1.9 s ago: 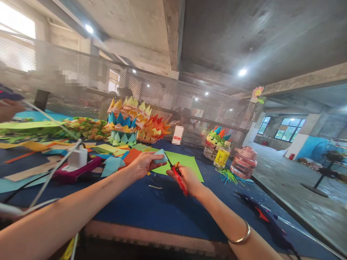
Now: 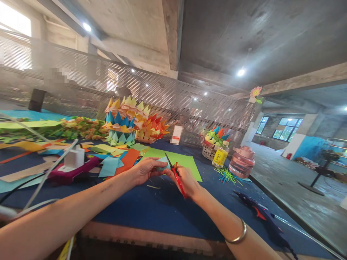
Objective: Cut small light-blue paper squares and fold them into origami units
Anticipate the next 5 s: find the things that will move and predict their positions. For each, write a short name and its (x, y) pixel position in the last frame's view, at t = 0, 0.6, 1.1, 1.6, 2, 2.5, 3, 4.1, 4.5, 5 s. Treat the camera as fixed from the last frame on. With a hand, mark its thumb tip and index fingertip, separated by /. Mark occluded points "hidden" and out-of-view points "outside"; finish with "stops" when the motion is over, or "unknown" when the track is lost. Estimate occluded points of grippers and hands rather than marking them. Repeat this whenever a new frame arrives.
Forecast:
red and yellow handled scissors: (176, 176) (179, 169) (182, 168) (179, 171) (177, 171) (175, 173) stops
small light-blue paper square: (163, 162) (164, 161) (166, 165) (164, 165) (160, 156) (161, 159) stops
left hand: (167, 165)/(166, 162) (167, 159)/(166, 158) (170, 163)/(169, 162) (171, 167)/(169, 165) (160, 152)/(161, 151) (163, 155)/(163, 154) (166, 155)/(164, 155) stops
right hand: (166, 172)/(171, 179) (167, 167)/(168, 168) (171, 165)/(173, 169) (168, 171)/(171, 173) (168, 168)/(174, 175) stops

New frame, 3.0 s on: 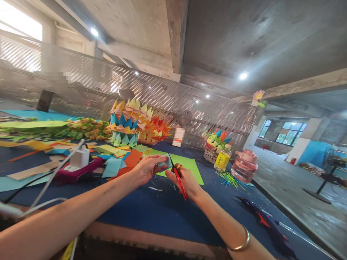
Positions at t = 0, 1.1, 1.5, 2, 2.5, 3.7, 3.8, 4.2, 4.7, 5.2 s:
red and yellow handled scissors: (177, 176) (178, 177) (179, 178) (178, 177) (178, 177) (184, 170) stops
small light-blue paper square: (164, 161) (165, 162) (165, 163) (165, 162) (165, 163) (167, 163) (169, 166) (168, 170) (166, 162) (171, 161)
left hand: (169, 158)/(167, 158) (168, 160)/(167, 159) (168, 160)/(167, 159) (168, 160)/(168, 159) (167, 160)/(168, 160) (169, 158)/(168, 159) (171, 160)/(169, 161) (176, 173)/(176, 171) (173, 163)/(170, 162) (173, 161)/(171, 164)
right hand: (167, 173)/(175, 179) (169, 173)/(175, 182) (169, 171)/(175, 181) (169, 172)/(175, 179) (168, 173)/(174, 180) (172, 165)/(175, 170) (175, 165)/(176, 168) stops

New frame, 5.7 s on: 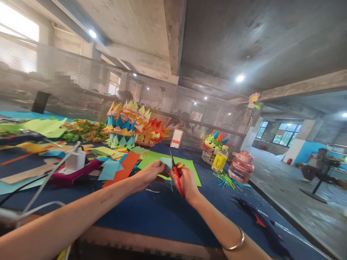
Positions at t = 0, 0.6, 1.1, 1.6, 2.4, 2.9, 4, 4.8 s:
small light-blue paper square: (166, 165) (163, 166) (159, 157) (157, 155) (157, 154) (157, 156) (160, 160) (161, 163)
left hand: (171, 163)/(171, 168) (171, 166)/(169, 166) (165, 155)/(162, 156) (163, 152)/(160, 154) (163, 152)/(161, 153) (163, 153)/(161, 154) (167, 158)/(166, 159) (168, 161)/(166, 161)
right hand: (170, 172)/(173, 175) (166, 173)/(172, 177) (168, 166)/(172, 178) (163, 173)/(167, 178) (162, 174)/(166, 178) (163, 172)/(169, 182) stops

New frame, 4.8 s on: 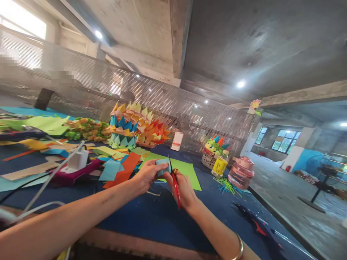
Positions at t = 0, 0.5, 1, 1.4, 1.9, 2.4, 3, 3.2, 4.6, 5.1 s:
red and yellow handled scissors: (175, 181) (175, 181) (182, 177) (178, 175) (186, 172) (183, 173) (180, 175) (179, 175) (175, 180) (176, 180)
small light-blue paper square: (163, 166) (163, 168) (163, 165) (163, 166) (168, 170) (167, 168) (165, 169) (165, 169) (161, 160) (162, 160)
left hand: (170, 164)/(168, 164) (171, 165)/(169, 165) (169, 163)/(166, 163) (169, 163)/(167, 163) (172, 167)/(168, 169) (170, 166)/(165, 167) (171, 167)/(169, 167) (172, 167)/(169, 167) (165, 158)/(163, 158) (167, 159)/(164, 158)
right hand: (166, 175)/(169, 183) (167, 175)/(168, 182) (175, 166)/(175, 179) (167, 173)/(170, 175) (175, 168)/(176, 172) unknown

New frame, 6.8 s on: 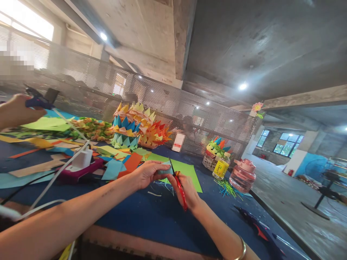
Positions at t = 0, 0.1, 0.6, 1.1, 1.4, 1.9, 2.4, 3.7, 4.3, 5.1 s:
red and yellow handled scissors: (177, 182) (177, 182) (178, 182) (203, 176) (211, 189) hidden hidden (216, 191) stops
small light-blue paper square: (166, 168) (166, 168) (166, 167) (163, 163) (162, 163) (151, 160) (151, 160) (152, 158) (155, 159) (167, 174)
large lime-green paper sheet: (177, 170) (177, 170) (177, 170) (177, 170) (177, 170) (174, 171) (172, 173) (181, 155) (175, 171) (178, 169)
left hand: (172, 166)/(168, 166) (172, 166)/(168, 166) (171, 166)/(167, 165) (167, 161)/(164, 160) (165, 162)/(163, 160) (154, 159)/(152, 156) (154, 160)/(152, 156) (155, 157)/(152, 152) (158, 158)/(154, 154) (172, 178)/(168, 177)
right hand: (169, 176)/(172, 186) (168, 177)/(172, 186) (170, 175)/(173, 185) (201, 174)/(203, 173) (207, 176)/(208, 176) (194, 173)/(194, 175) (193, 177)/(196, 173) (202, 165)/(203, 162) (198, 173)/(201, 166) (171, 176)/(170, 175)

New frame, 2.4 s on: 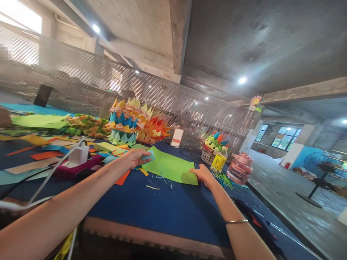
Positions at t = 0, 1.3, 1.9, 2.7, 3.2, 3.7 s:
small light-blue paper square: (150, 155) (150, 153) (153, 153) (165, 168) (165, 162) (167, 164)
large lime-green paper sheet: (170, 166) (178, 149) (173, 165) (176, 163) stops
left hand: (152, 155)/(150, 151) (153, 152)/(150, 147) (156, 153)/(152, 149) (170, 172)/(167, 170) (168, 163)/(166, 164) (172, 164)/(170, 165)
right hand: (192, 171)/(194, 167) (200, 159)/(201, 156) (196, 167)/(199, 160) (169, 170)/(168, 169) (169, 167)/(168, 174) (172, 166)/(171, 168)

